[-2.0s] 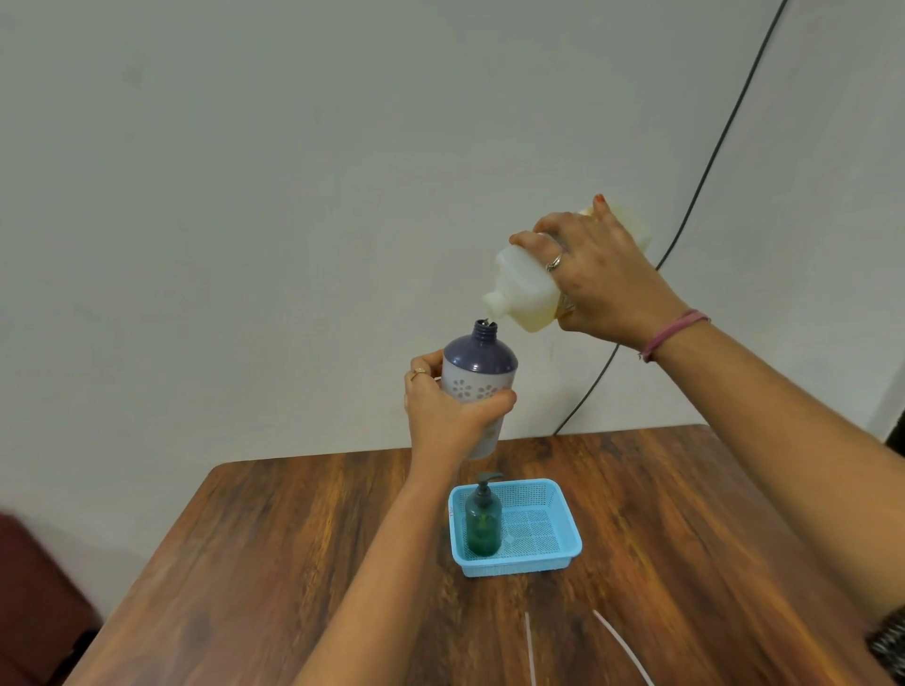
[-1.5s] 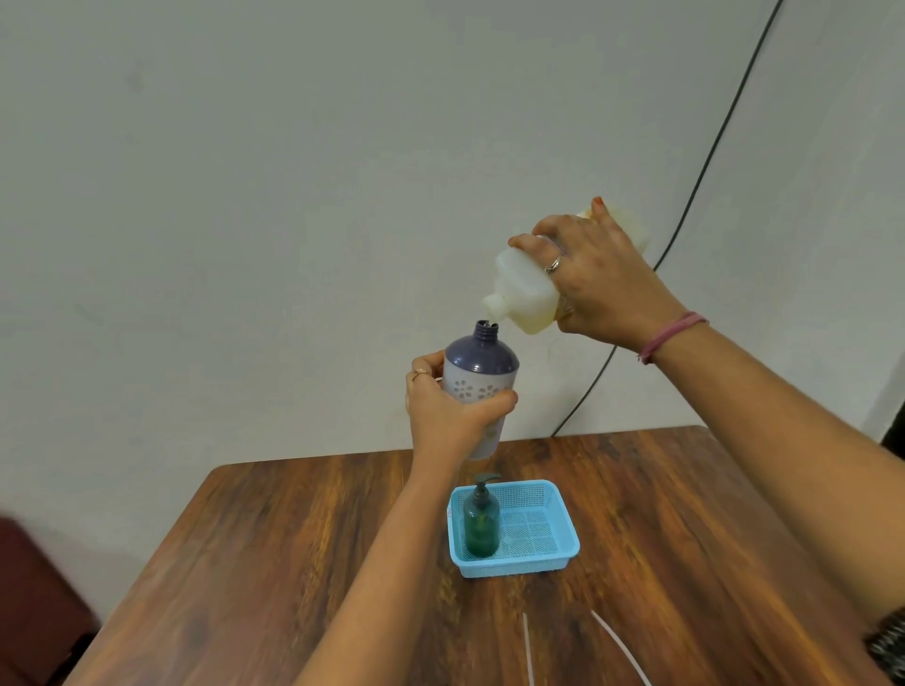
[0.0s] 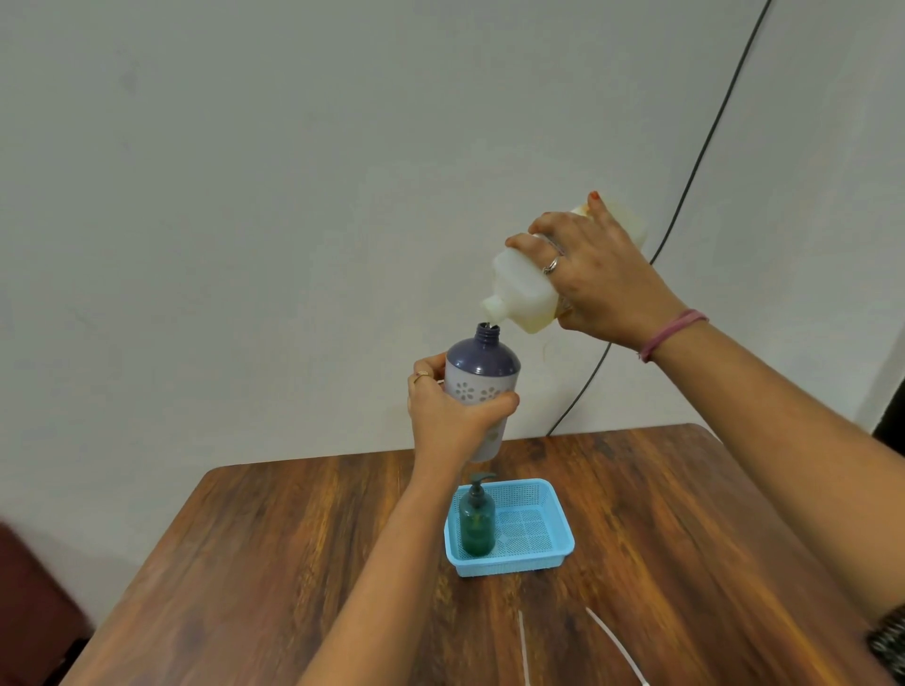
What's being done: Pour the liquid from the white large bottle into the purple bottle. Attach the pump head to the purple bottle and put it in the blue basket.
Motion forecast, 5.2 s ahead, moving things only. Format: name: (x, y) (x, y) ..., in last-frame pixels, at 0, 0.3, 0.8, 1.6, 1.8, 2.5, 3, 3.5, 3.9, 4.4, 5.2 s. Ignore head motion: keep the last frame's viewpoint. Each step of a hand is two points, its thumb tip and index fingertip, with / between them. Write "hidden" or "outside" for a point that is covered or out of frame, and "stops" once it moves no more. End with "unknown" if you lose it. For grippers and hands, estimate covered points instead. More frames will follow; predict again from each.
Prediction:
purple bottle: (481, 385) (482, 384) (479, 385) (476, 414) (473, 459) (483, 622) (477, 663) (473, 666) (475, 668) (469, 662) (461, 514)
large white square bottle: (557, 270) (556, 269) (553, 287) (556, 339) (566, 395) (593, 600) (604, 651) stops
white pump head with straight tube: (525, 670) (525, 670) (525, 670) (525, 670) (525, 670) (525, 670) (525, 670) (525, 670) outside outside (544, 413)
left hand: (518, 400)/(454, 358) (519, 400)/(455, 357) (514, 400)/(453, 359) (511, 430)/(453, 387) (505, 476)/(449, 430) (513, 660)/(465, 591) outside/(458, 639) outside/(456, 641) outside/(459, 641) outside/(455, 640) (489, 542)/(444, 487)
right hand: (572, 308)/(523, 236) (570, 308)/(523, 235) (559, 327)/(523, 246) (543, 385)/(554, 297) (546, 427)/(569, 352) (567, 624)/(604, 572) (580, 682)/(620, 630) outside/(636, 676) outside outside (551, 402)/(538, 379)

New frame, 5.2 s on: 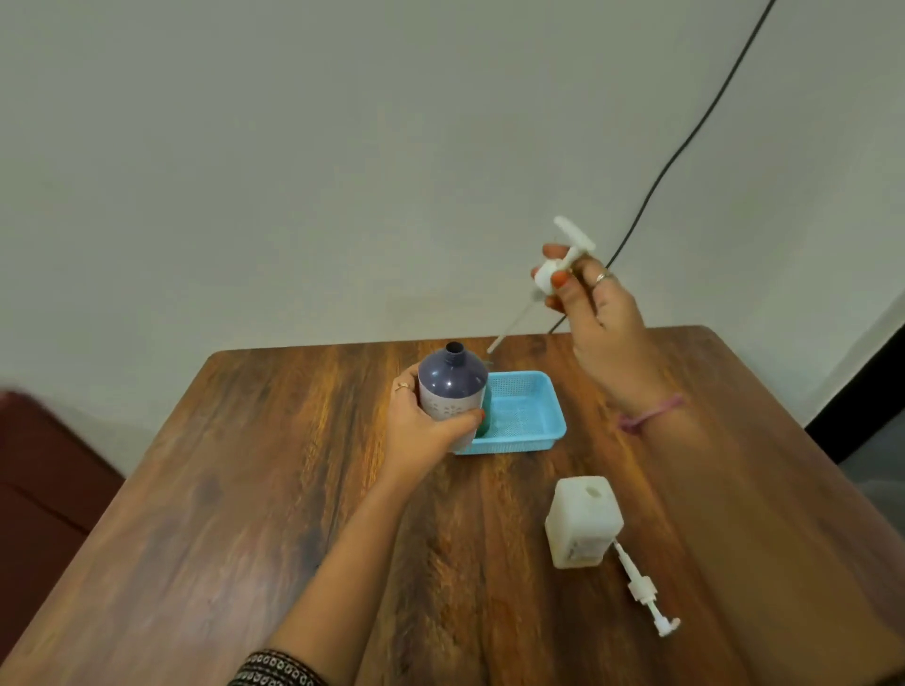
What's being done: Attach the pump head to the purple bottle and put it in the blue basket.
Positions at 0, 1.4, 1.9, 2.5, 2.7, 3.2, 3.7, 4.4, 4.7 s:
purple bottle: (452, 392) (490, 283) (494, 282) (499, 299) (499, 306) (505, 308) (503, 311) (511, 325) (516, 327)
white pump head with straight tube: (547, 279) (518, 174) (507, 195) (514, 215) (517, 222) (524, 222) (522, 229) (528, 244) (538, 249)
left hand: (479, 418)/(436, 366) (521, 308)/(473, 254) (530, 307)/(476, 250) (536, 325)/(478, 264) (535, 331)/(479, 270) (540, 335)/(484, 276) (540, 335)/(482, 278) (546, 349)/(489, 294) (553, 356)/(495, 298)
right hand: (557, 271)/(545, 246) (529, 168)/(504, 155) (519, 201)/(492, 179) (515, 232)/(499, 200) (506, 236)/(499, 215) (502, 256)/(516, 216) (502, 257)/(507, 222) (498, 275)/(504, 241) (511, 280)/(517, 247)

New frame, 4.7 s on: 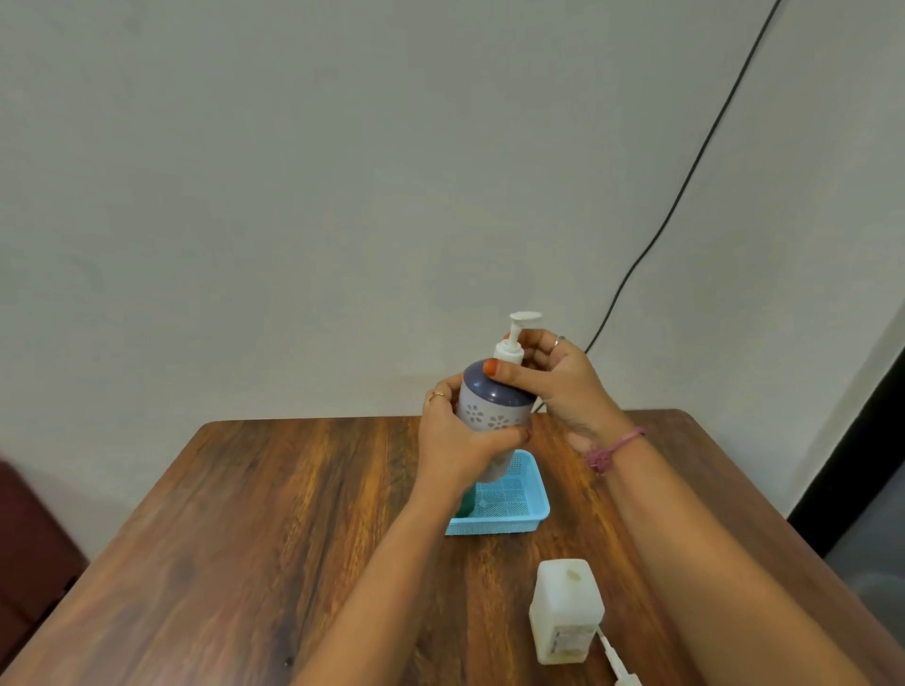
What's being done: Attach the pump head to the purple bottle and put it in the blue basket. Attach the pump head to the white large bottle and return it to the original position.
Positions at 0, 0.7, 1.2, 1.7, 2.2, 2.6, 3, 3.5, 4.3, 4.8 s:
purple bottle: (496, 409) (494, 420) (488, 420) (477, 418) (497, 408) (513, 433) (515, 453) (515, 470) (520, 477) (520, 477)
white pump head with straight tube: (509, 348) (504, 358) (499, 360) (489, 366) (508, 366) (513, 393) (520, 425) (516, 445) (524, 450) (524, 450)
left hand: (529, 436)/(478, 383) (525, 445)/(477, 390) (530, 440)/(472, 393) (518, 438)/(461, 403) (520, 417)/(488, 399) (505, 478)/(472, 444) (474, 534)/(467, 518) (470, 553)/(465, 537) (498, 557)/(483, 536) (577, 636)/(528, 545)
right hand: (490, 370)/(497, 340) (497, 366)/(492, 340) (487, 369)/(485, 349) (477, 374)/(479, 352) (471, 412)/(509, 381) (496, 444)/(519, 401) (506, 468)/(518, 438) (511, 490)/(516, 451) (561, 479)/(572, 443) (651, 633)/(621, 625)

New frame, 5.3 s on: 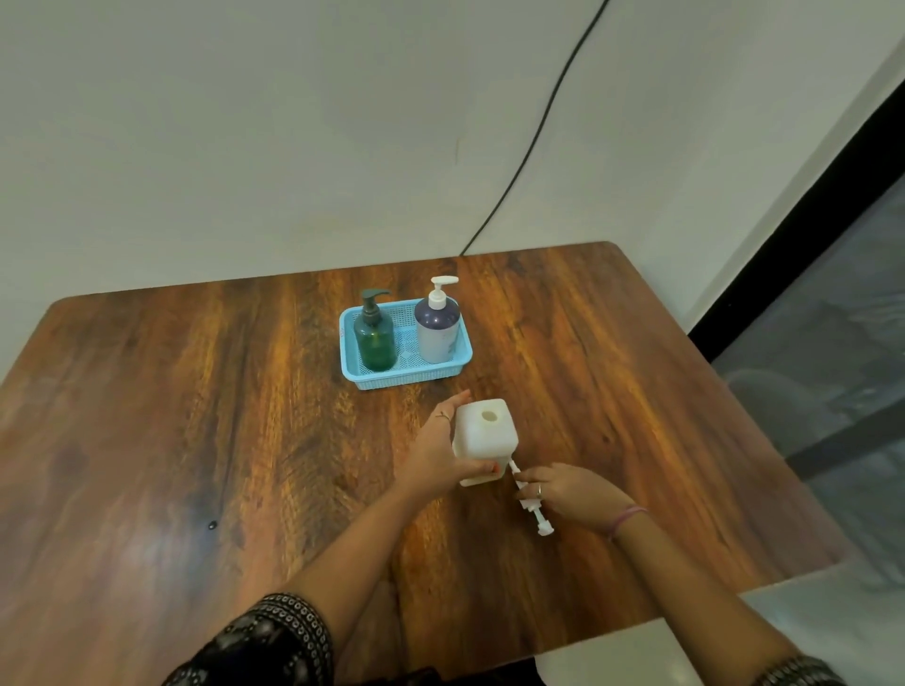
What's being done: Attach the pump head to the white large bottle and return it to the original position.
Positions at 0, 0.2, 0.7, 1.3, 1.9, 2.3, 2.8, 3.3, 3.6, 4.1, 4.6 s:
large white square bottle: (484, 440) (473, 437) (415, 413) (404, 402) (423, 394) (414, 383) (413, 375) (420, 376) (419, 373) (413, 369) (414, 366)
white pump head with curved tube: (530, 499) (519, 501) (535, 339) (495, 234) (430, 306) (430, 308) (426, 290) (426, 292) (427, 287) (424, 284) (423, 277)
left hand: (500, 469)/(466, 395) (492, 459)/(457, 395) (436, 425)/(392, 363) (427, 409)/(374, 345) (437, 395)/(387, 320) (435, 381)/(380, 303) (438, 373)/(382, 286) (441, 376)/(385, 289) (442, 372)/(387, 286) (434, 368)/(382, 283) (433, 364)/(381, 280)
right hand: (539, 494)/(512, 489) (528, 500)/(505, 489) (532, 345)/(541, 332) (494, 227)/(503, 229) (437, 317)/(425, 291) (415, 335)/(425, 288) (395, 314)/(424, 272) (422, 321)/(421, 267) (416, 321)/(433, 265) (408, 322)/(431, 265) (417, 302)/(415, 260)

